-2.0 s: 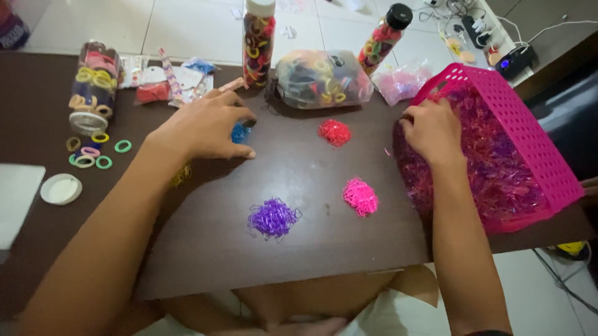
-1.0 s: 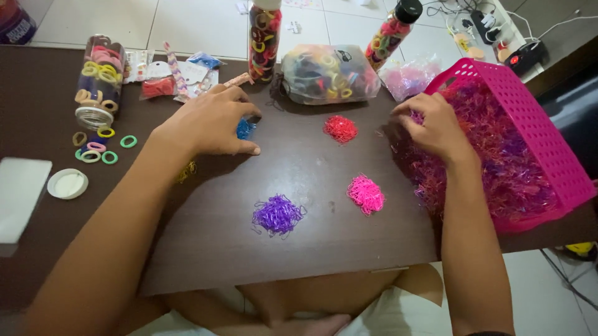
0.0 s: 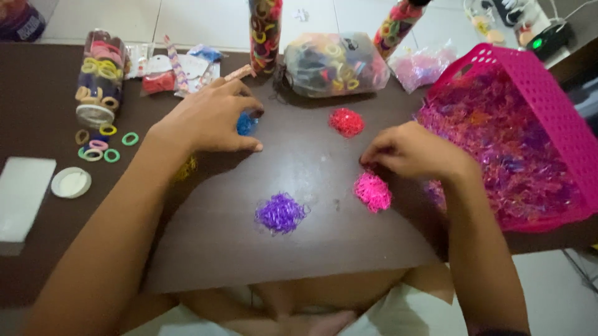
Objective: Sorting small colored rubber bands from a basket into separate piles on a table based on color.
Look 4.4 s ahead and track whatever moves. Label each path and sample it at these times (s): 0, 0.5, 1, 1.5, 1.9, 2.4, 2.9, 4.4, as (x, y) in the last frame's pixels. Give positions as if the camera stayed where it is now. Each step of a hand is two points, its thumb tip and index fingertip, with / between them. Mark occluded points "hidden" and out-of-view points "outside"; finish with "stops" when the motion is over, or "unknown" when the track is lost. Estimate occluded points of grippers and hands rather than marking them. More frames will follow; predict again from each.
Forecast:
left hand: (265, 150)/(259, 109) (264, 151)/(258, 110) (264, 150)/(260, 110) (269, 147)/(266, 101) (310, 246)/(273, 181) (328, 215)/(311, 184) (315, 214)/(308, 200) (314, 247)/(324, 188)
right hand: (374, 161)/(365, 164) (347, 200)/(355, 174) (353, 200)/(350, 184) (354, 203)/(351, 190) (359, 207)/(355, 192) (358, 207)/(355, 191) (356, 207)/(354, 186) (410, 139)/(401, 133)

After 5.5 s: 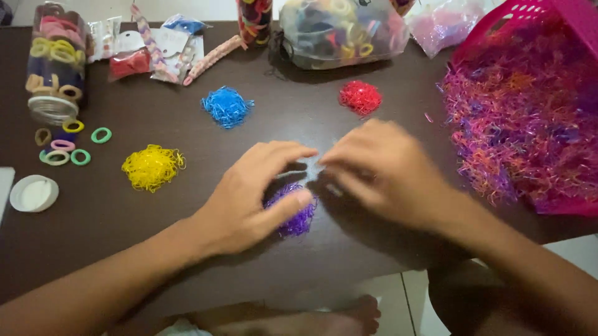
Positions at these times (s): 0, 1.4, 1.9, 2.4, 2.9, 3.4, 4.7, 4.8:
small yellow rubber band: hidden hidden hidden hidden hidden hidden (439, 109) (413, 119)
left hand: (307, 201)/(317, 161) (320, 230)/(327, 218) (320, 231)/(326, 219) (320, 231)/(327, 220) (321, 231)/(328, 219) (321, 231)/(328, 219) (323, 234)/(331, 215) (327, 233)/(333, 207)
right hand: (334, 169)/(327, 168) (468, 110)/(475, 101) (474, 108)/(474, 103) (474, 99)/(479, 86) (469, 122)/(466, 116) (463, 115)/(469, 108) (446, 107)/(445, 102) (418, 124)/(415, 124)

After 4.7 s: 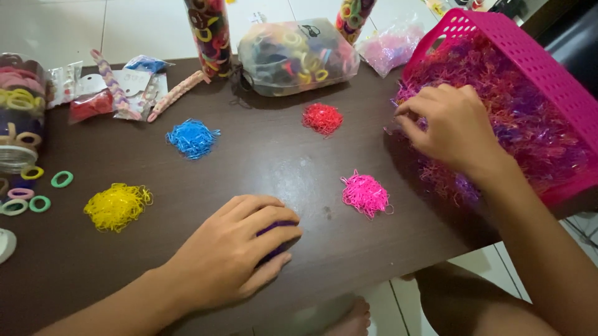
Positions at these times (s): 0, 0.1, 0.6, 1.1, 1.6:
small yellow rubber band: (392, 121) (368, 133) (255, 204) (143, 196) hidden
left hand: (292, 255)/(298, 235) (294, 254)/(298, 227) (247, 201)/(242, 203) (133, 190)/(107, 194) (258, 232)/(232, 221)
right hand: (398, 119)/(397, 115) (373, 138)/(370, 138) (296, 209)/(281, 197) (407, 98)/(406, 91) (396, 125)/(401, 112)

